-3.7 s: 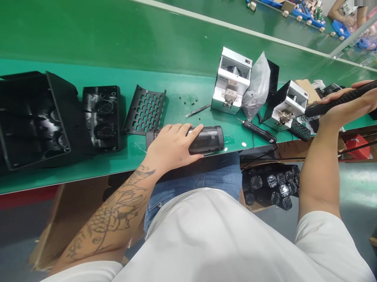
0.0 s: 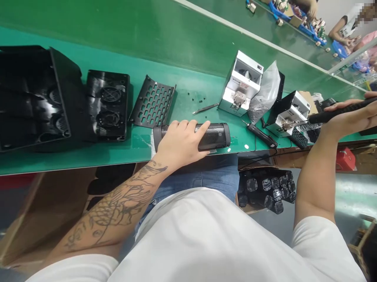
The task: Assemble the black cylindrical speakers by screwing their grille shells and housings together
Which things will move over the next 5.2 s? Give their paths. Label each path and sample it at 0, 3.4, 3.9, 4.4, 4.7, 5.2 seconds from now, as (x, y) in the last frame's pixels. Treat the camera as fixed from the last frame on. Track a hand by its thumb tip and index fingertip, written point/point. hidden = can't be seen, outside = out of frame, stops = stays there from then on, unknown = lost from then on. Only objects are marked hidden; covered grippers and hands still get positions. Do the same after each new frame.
black cylindrical speaker: (193, 138) (204, 133) (197, 134) (193, 137) stops
left hand: (206, 148)/(207, 124) (200, 145)/(211, 119) (199, 149)/(208, 120) (199, 148)/(207, 123) (199, 148)/(207, 124) (193, 150)/(201, 123)

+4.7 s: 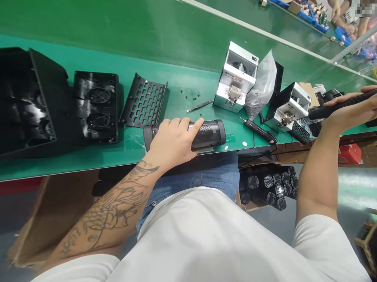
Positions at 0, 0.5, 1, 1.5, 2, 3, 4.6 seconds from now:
black electric screwdriver: (343, 104) (347, 104) (348, 106) (350, 102) (351, 103) (352, 106) (368, 103)
left hand: (194, 147)/(201, 121) (188, 149)/(194, 121) (174, 149)/(146, 115) (175, 152)/(148, 119) (175, 152)/(150, 122) (175, 153)/(151, 123) (180, 160)/(150, 128)
right hand: outside/(355, 92) outside/(362, 90) outside/(364, 92) outside/(361, 91) outside/(356, 92) outside/(360, 96) outside

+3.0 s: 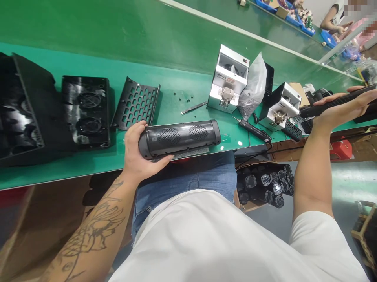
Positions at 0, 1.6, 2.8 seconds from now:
black electric screwdriver: (337, 103) (351, 99) (337, 96)
left hand: (171, 155)/(144, 126) (176, 162)/(144, 130) (175, 166)/(139, 134)
right hand: outside/(344, 93) outside/(375, 78) outside/(341, 86)

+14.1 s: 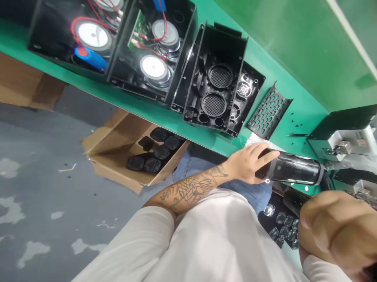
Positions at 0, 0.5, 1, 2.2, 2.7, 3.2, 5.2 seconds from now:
black cylindrical speaker: (290, 168) (286, 167) (277, 169) (281, 163) stops
black electric screwdriver: hidden hidden outside hidden hidden (317, 196) (317, 196)
left hand: (270, 180)/(278, 152) (267, 175)/(278, 150) (251, 171)/(265, 149) (242, 180)/(246, 174) (231, 165)/(231, 156) (227, 154)/(226, 147) (266, 227)/(264, 219)

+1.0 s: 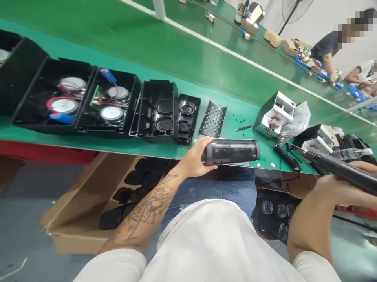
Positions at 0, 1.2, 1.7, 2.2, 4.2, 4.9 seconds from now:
black electric screwdriver: (342, 169) hidden hidden (254, 154) stops
left hand: (216, 165)/(213, 140) (218, 179)/(221, 173) (208, 173)/(206, 166) (199, 163)/(196, 159) (227, 193)/(235, 196) (227, 195)/(228, 194)
right hand: outside/(367, 162) (266, 139)/(256, 139) (267, 139)/(257, 137) (280, 163)/(281, 166) unknown

